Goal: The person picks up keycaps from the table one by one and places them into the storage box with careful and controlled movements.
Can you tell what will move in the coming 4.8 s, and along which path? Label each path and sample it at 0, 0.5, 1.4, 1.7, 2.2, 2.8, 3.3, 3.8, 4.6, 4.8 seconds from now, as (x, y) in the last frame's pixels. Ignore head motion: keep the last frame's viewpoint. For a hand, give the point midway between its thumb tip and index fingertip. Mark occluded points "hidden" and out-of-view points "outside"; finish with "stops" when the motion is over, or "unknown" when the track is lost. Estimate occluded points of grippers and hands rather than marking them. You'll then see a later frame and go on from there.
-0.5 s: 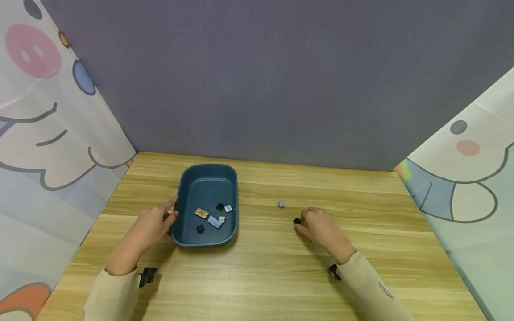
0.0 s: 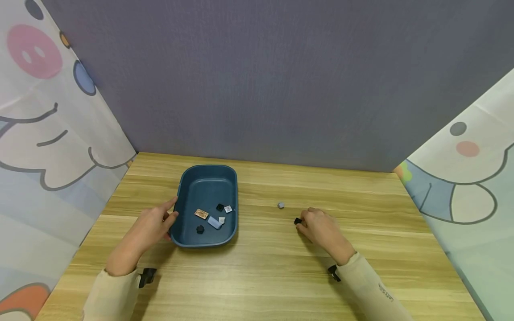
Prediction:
black keycap: (297, 221) (291, 214) (236, 205) (227, 212) (225, 237) stops
right hand: (301, 229) (293, 222) (236, 211) (228, 215) (232, 214) (264, 213) (296, 222) (308, 236) stops

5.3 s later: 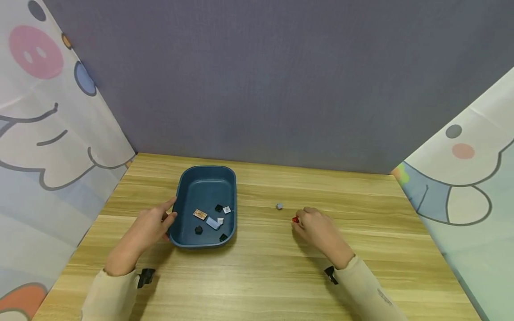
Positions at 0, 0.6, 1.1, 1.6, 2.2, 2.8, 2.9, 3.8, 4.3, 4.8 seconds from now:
red keycap: (296, 219) (253, 206) (228, 216) (227, 218) stops
right hand: (297, 227) (254, 212) (227, 223) (224, 222) (258, 211) (280, 210) stops

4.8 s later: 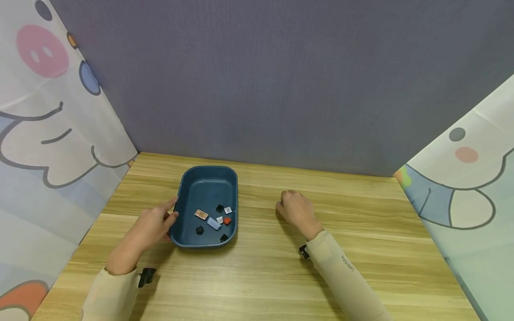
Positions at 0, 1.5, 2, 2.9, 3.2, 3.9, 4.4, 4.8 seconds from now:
right hand: (282, 209) (207, 192) (211, 191) (277, 211) (297, 223) (319, 246) stops

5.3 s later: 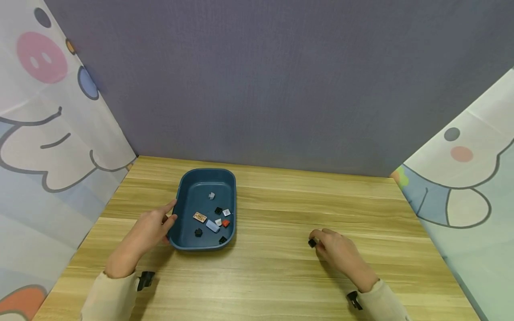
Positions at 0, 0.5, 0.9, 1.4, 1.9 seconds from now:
black keycap: (312, 243) (307, 235) (289, 216) (250, 196) (216, 195)
right hand: (317, 247) (310, 241) (292, 222) (251, 200) (214, 200)

